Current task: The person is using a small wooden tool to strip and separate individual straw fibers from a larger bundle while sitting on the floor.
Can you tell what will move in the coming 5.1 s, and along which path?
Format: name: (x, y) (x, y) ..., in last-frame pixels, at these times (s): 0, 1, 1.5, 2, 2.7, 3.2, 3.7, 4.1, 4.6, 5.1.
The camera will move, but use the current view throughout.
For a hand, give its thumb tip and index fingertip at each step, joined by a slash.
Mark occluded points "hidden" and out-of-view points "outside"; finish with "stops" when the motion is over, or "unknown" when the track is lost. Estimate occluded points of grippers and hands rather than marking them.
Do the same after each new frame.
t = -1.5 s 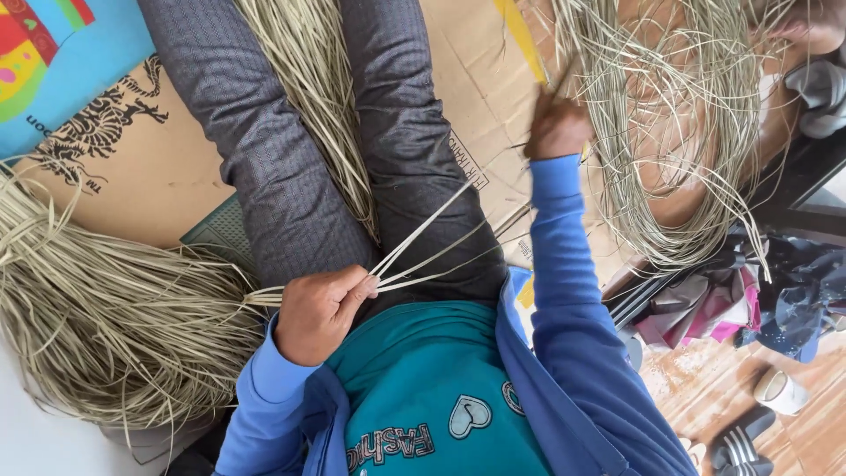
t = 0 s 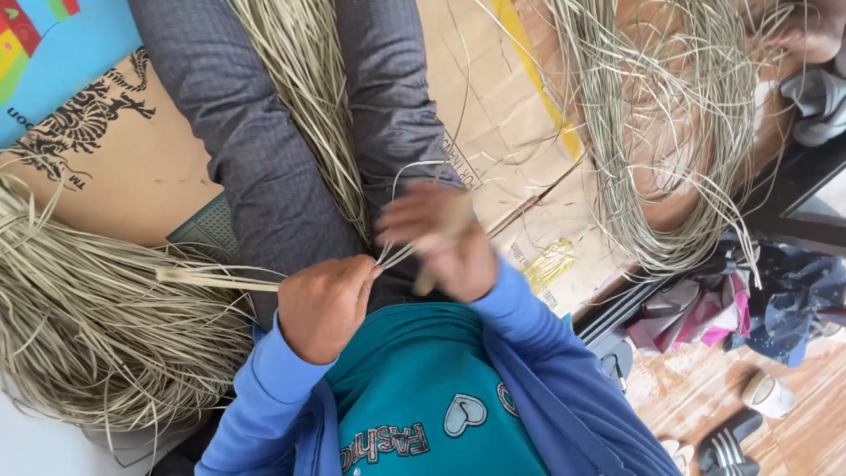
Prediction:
small flat wooden tool: (442, 243) (512, 146) (363, 301) (362, 289) (376, 239) (376, 216) (430, 216) (499, 240) (392, 230) (472, 216)
small bunch of straw strands: (375, 268) (311, 269) (343, 259) (347, 258) (322, 230) (365, 243) (328, 246) (327, 251) (375, 254) (316, 238)
left hand: (372, 262)/(364, 280) (308, 268)/(294, 289) (339, 261)/(329, 281) (334, 261)/(327, 268) (321, 238)/(319, 243) (357, 247)/(352, 261) (329, 244)/(320, 265) (328, 247)/(324, 272) (362, 252)/(356, 282) (311, 236)/(314, 245)
right hand: (412, 239)/(390, 234) (493, 138)/(494, 143) (356, 256)/(330, 245) (342, 262)/(338, 247) (388, 258)/(384, 265) (386, 227)/(383, 257) (444, 222)/(454, 261) (504, 247)/(513, 274) (396, 245)/(399, 269) (482, 228)/(493, 262)

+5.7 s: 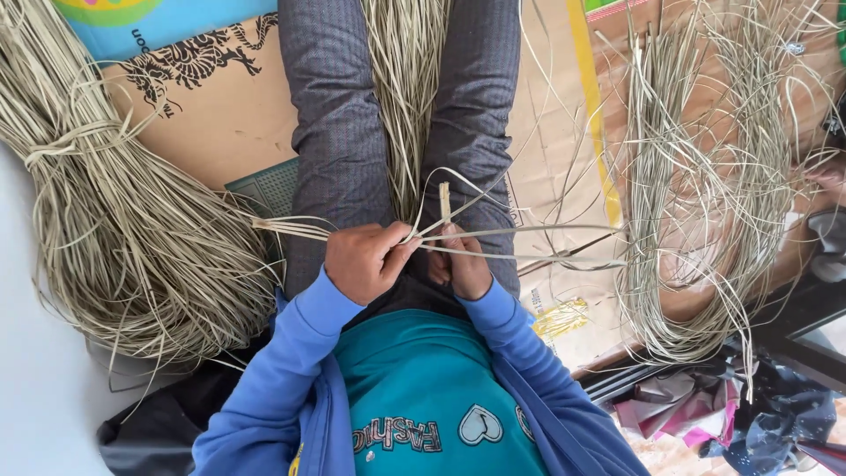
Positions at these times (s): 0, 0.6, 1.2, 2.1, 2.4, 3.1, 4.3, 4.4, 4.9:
small flat wooden tool: (446, 212) (456, 226) (505, 230) (413, 236) (567, 182) (403, 199) (486, 176) (482, 175) (408, 160)
small bunch of straw strands: (416, 238) (404, 237) (400, 237) (401, 257) (345, 222) (403, 224) (324, 216) (319, 205) (405, 185)
left hand: (414, 236)/(399, 249) (406, 228)/(374, 248) (401, 238)/(387, 243) (395, 249)/(391, 247) (334, 218)/(332, 219) (400, 226)/(392, 226) (312, 213)/(301, 215) (312, 201)/(301, 204) (408, 191)/(392, 193)
right hand: (451, 224)/(431, 249) (469, 235)/(475, 272) (514, 215)/(497, 250) (430, 248)/(437, 285) (570, 202)/(552, 229) (415, 221)/(405, 243) (492, 188)/(476, 220) (487, 187)/(470, 217) (414, 184)/(408, 205)

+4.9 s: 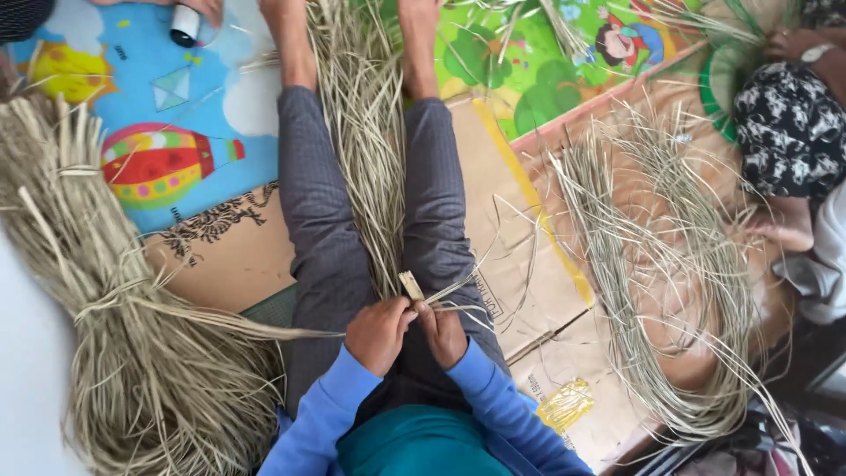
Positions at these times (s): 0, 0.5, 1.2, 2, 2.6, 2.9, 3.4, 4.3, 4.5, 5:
small flat wooden tool: (412, 288) (515, 270) (515, 309) (452, 314) (454, 306) (433, 302) (513, 249) (438, 303) (451, 271) (533, 278)
small bunch of straw strands: (412, 308) (387, 306) (390, 310) (413, 321) (413, 326) (413, 326) (410, 339) (420, 327) (426, 335) (410, 335)
left hand: (414, 312)/(403, 317) (378, 312)/(370, 315) (386, 316)/(379, 322) (407, 330)/(405, 333) (414, 335)/(410, 338) (415, 334)/(411, 338) (407, 347)/(405, 347) (423, 333)/(408, 355) (423, 336)/(409, 353) (404, 344)/(402, 345)
right hand: (419, 306)/(417, 325) (528, 256)/(504, 263) (507, 328)/(512, 333) (441, 312)/(425, 313) (431, 310)/(424, 318) (415, 311)/(427, 318) (505, 249)/(511, 266) (419, 306)/(424, 322) (434, 274)/(452, 287) (524, 270)/(510, 272)

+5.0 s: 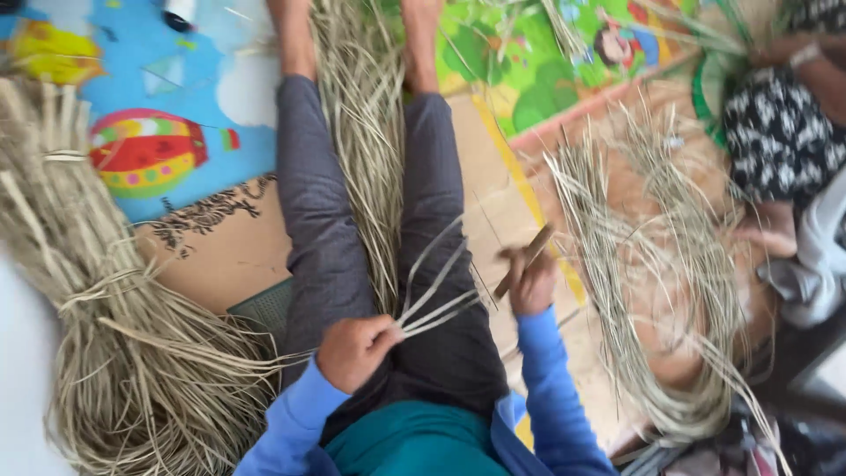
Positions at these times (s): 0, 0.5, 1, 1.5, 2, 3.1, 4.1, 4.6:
small flat wooden tool: (525, 260) (437, 294) (539, 244) (461, 325) (437, 317) (530, 255) (618, 233) (453, 307)
small bunch of straw strands: (402, 327) (423, 332) (411, 365) (426, 339) (422, 346) (437, 343) (431, 340) (418, 320)
left hand: (396, 336)/(394, 337) (423, 341)/(411, 343) (408, 372)/(395, 377) (421, 348)/(411, 348) (424, 358)/(424, 351) (433, 342)/(419, 352) (429, 335)/(420, 356) (412, 313)/(412, 335)
right hand: (516, 253)/(502, 256) (419, 304)/(431, 312) (530, 238)/(532, 261) (439, 325)/(431, 324) (418, 325)/(427, 329) (515, 260)/(546, 231) (599, 222)/(600, 240) (457, 323)/(472, 322)

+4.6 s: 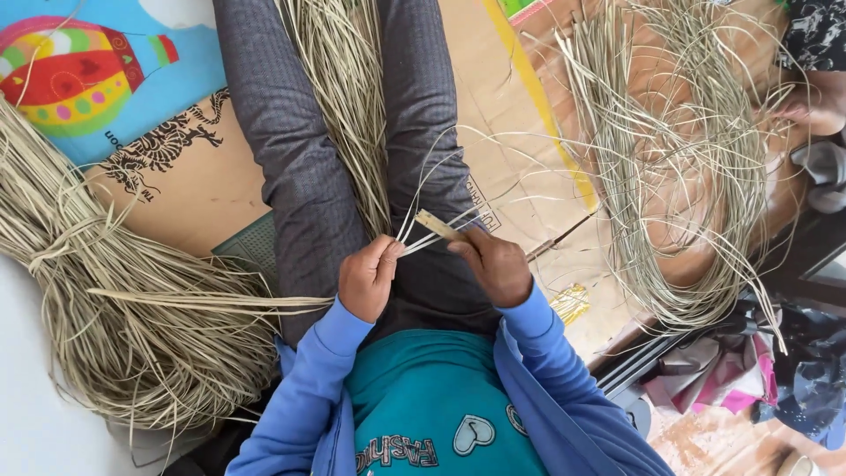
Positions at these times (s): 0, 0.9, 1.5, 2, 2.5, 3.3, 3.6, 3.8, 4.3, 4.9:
small flat wooden tool: (443, 230) (410, 239) (519, 221) (419, 236) (431, 229) (412, 243) (401, 243) (396, 237) (469, 231) (410, 275)
small bunch of straw strands: (403, 247) (419, 257) (363, 243) (377, 252) (375, 250) (367, 239) (369, 243) (378, 248) (376, 249) (360, 245)
left hand: (396, 240)/(398, 263) (422, 260)/(397, 285) (360, 236)/(342, 258) (375, 246)/(361, 274) (373, 246)/(357, 267) (365, 238)/(361, 247) (369, 243)/(365, 251) (380, 246)/(371, 256) (376, 248)/(369, 256) (357, 243)/(360, 252)
right hand: (447, 247)/(464, 244) (424, 250)/(430, 271) (535, 223)/(534, 265) (431, 250)/(436, 272) (448, 227)/(461, 267) (424, 257)/(430, 276) (411, 253)/(419, 273) (410, 246)/(415, 273) (485, 228)/(493, 272) (422, 288)/(432, 301)

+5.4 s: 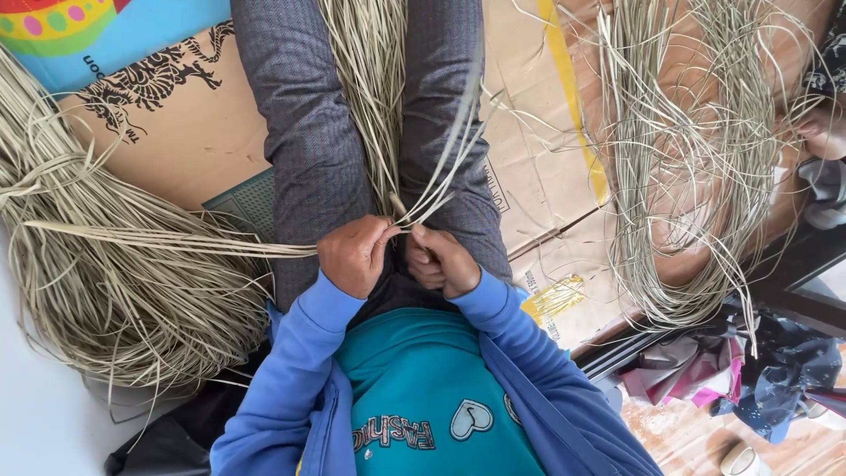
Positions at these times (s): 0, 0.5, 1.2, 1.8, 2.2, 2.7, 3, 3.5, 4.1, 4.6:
small flat wooden tool: (402, 213) (574, 180) (405, 206) (538, 204) (429, 232) (405, 201) (460, 203) (411, 229) (400, 203) (431, 191)
small bunch of straw strands: (400, 226) (344, 204) (402, 218) (354, 207) (366, 206) (406, 222) (375, 222) (369, 214) (406, 231) (403, 239)
left hand: (403, 219)/(386, 234) (346, 203)/(337, 209) (404, 216)/(392, 233) (355, 204)/(348, 214) (367, 207)/(364, 223) (404, 219)/(387, 247) (372, 218)/(363, 235) (365, 210)/(361, 234) (406, 231)/(387, 251) (399, 245)/(387, 260)
right hand: (420, 221)/(427, 262) (586, 191)/(564, 234) (417, 221)/(418, 247) (555, 209)/(545, 257) (442, 252)/(442, 269) (418, 216)/(418, 243) (474, 213)/(485, 250) (424, 250)/(428, 266) (409, 224)/(412, 244) (437, 208)/(437, 241)

